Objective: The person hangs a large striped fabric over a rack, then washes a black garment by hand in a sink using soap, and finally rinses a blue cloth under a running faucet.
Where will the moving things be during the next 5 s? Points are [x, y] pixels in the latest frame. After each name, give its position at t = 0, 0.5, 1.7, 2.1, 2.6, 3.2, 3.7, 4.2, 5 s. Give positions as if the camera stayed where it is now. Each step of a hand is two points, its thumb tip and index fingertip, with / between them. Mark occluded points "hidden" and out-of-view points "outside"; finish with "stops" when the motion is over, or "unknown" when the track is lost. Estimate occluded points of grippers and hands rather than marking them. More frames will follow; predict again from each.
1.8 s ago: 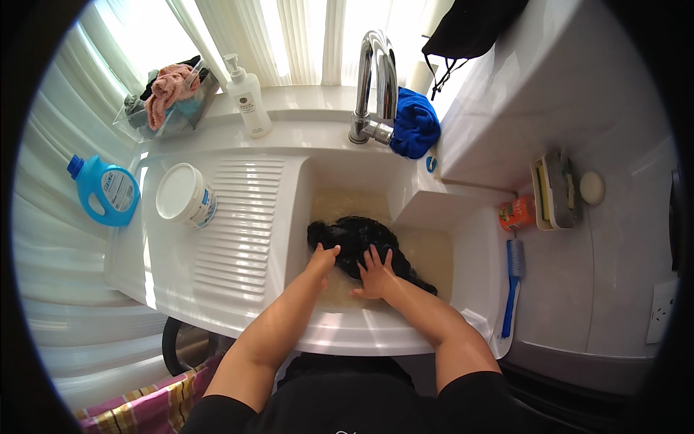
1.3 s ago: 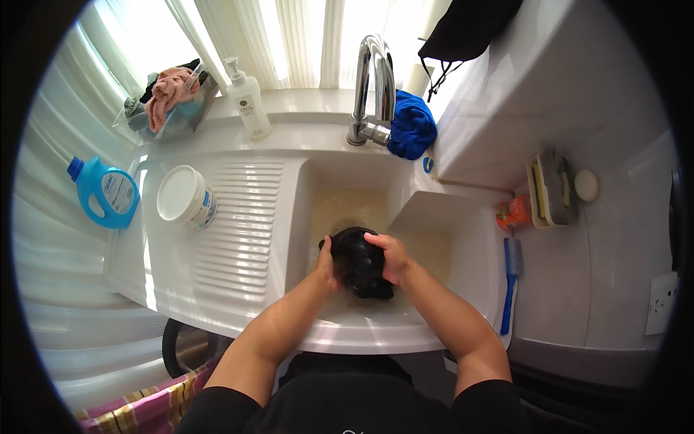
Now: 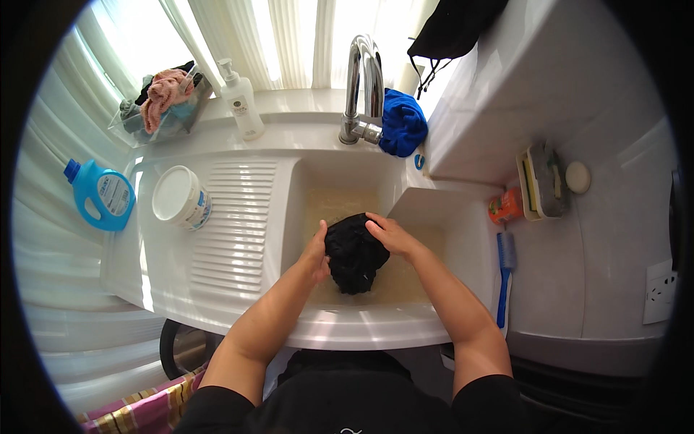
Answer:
blue cloth: [402, 123] [402, 123] [402, 123] [402, 123] [402, 123] [402, 123] [402, 123] [402, 123] [404, 182]
left hand: [325, 221]/[345, 234] [336, 201]/[352, 204] [353, 203]/[366, 202] [343, 197]/[352, 208] [345, 200]/[370, 205] [342, 205]/[367, 211] [374, 214]/[367, 207] [373, 227]/[373, 213] [352, 194]/[378, 208]
right hand: [364, 225]/[367, 223] [370, 135]/[382, 129] [348, 206]/[349, 204] [331, 218]/[337, 214] [354, 179]/[339, 183] [351, 210]/[359, 207] [345, 221]/[338, 211] [368, 178]/[366, 171] [425, 168]/[422, 144]

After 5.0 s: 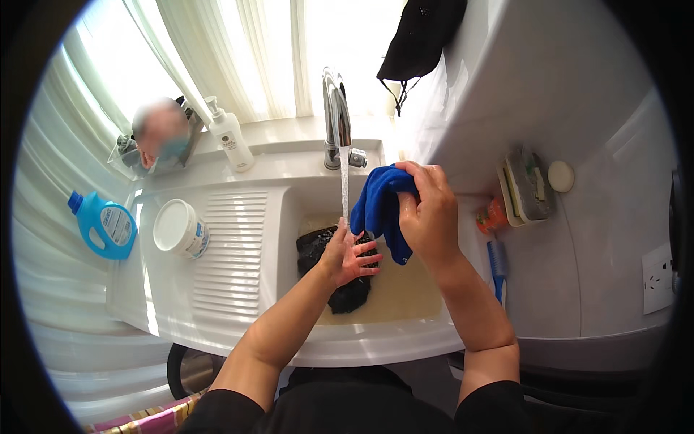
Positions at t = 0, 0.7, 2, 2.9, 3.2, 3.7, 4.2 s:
blue cloth: [384, 204] [343, 227] [343, 236] [340, 227] [345, 228] [365, 215] [333, 218]
left hand: [342, 217]/[370, 229] [327, 200]/[338, 196] [319, 223]/[345, 226] [311, 212]/[324, 212] [319, 227]/[324, 220] [343, 210]/[357, 209] [321, 212]/[322, 196]
right hand: [404, 188]/[399, 165] [348, 206]/[355, 199] [336, 241]/[351, 227] [367, 213]/[359, 218] [362, 229]/[372, 211] [374, 224]/[378, 188] [345, 238]/[352, 215]

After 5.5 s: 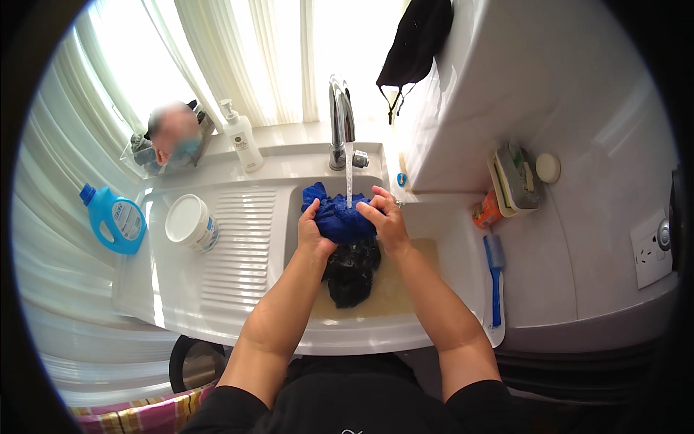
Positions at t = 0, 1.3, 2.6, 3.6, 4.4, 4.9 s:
blue cloth: [342, 217] [339, 241] [333, 233] [349, 245] [350, 232] [351, 248]
left hand: [312, 198]/[334, 197] [331, 228]/[342, 229] [329, 215]/[341, 220] [354, 239]/[346, 229] [331, 214]/[356, 214] [343, 227]/[351, 231]
right hand: [355, 207]/[361, 215] [345, 226]/[348, 238] [323, 247]/[336, 246] [368, 206]/[359, 212] [363, 205]/[353, 202] [356, 222]/[362, 227]

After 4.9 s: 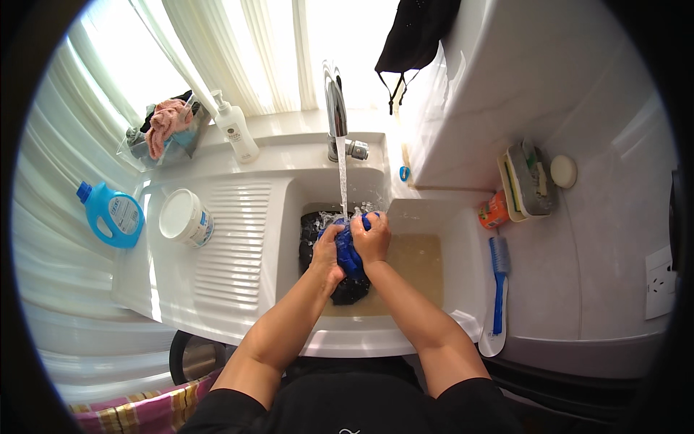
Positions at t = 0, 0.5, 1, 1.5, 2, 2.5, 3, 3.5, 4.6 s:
blue cloth: [348, 246] [332, 234] [345, 211] [344, 236] [337, 226] [343, 214] [346, 223] [339, 228] [331, 221]
left hand: [340, 224]/[348, 227] [328, 217]/[341, 231] [301, 211]/[334, 227] [328, 220]/[351, 217] [325, 197]/[346, 208] [340, 208]/[339, 217] [342, 213]/[329, 207] [315, 212]/[337, 214] [313, 210]/[327, 208]
right hand: [354, 218]/[360, 224] [317, 245]/[327, 246] [332, 205]/[344, 208] [355, 210]/[347, 208] [325, 233]/[340, 219] [351, 207]/[350, 216] [372, 197]/[351, 204] [343, 203]/[354, 192] [362, 155]/[361, 154]

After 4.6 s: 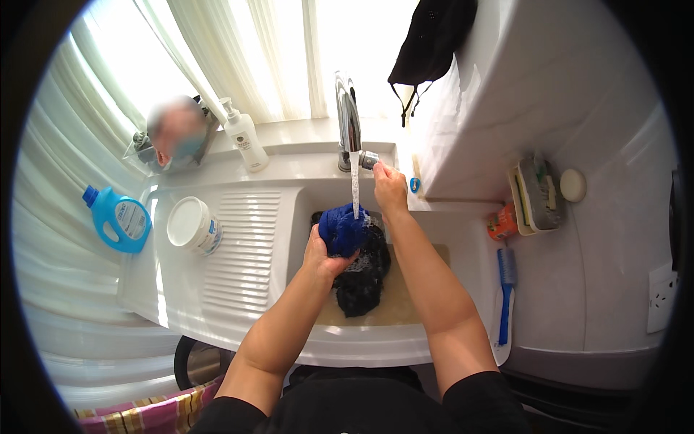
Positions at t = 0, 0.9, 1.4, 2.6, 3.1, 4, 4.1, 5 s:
blue cloth: [343, 230] [361, 249] [360, 253] [376, 251] [371, 279] [351, 228] [351, 237] [378, 252]
left hand: [325, 219]/[339, 217] [356, 251]/[358, 242] [354, 254]/[349, 217] [367, 288]/[372, 284] [390, 308]/[381, 293] [313, 216]/[341, 224] [288, 217]/[331, 219] [381, 253]/[368, 208]
right hand: [375, 165]/[374, 163] [365, 233]/[371, 236] [367, 231]/[366, 231] [387, 257]/[345, 203] [352, 255]/[363, 265] [382, 235]/[377, 220] [383, 240]/[376, 219] [389, 224]/[355, 201]

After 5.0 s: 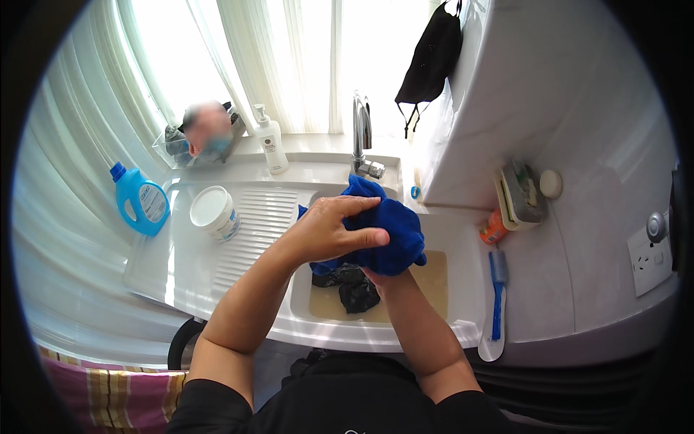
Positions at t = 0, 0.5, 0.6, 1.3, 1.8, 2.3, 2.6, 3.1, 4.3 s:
blue cloth: [380, 230] [329, 244] [376, 249] [305, 238] [336, 201] [262, 166] [316, 86] [357, 52] [317, 16]
left hand: [382, 222]/[373, 194] [379, 146]/[381, 131] [318, 151]/[361, 138] [298, 203]/[330, 201] [278, 199]/[296, 212] [204, 132]/[239, 117] [272, 139]/[266, 118] [331, 95]/[332, 72] [367, 105]/[288, 53]
right hand: [389, 208]/[362, 191] [376, 221]/[326, 208] [388, 196]/[327, 183] [333, 201]/[319, 212] [388, 205]/[368, 196] [304, 191]/[311, 180] [343, 94]/[356, 81] [356, 45]/[376, 45] outside

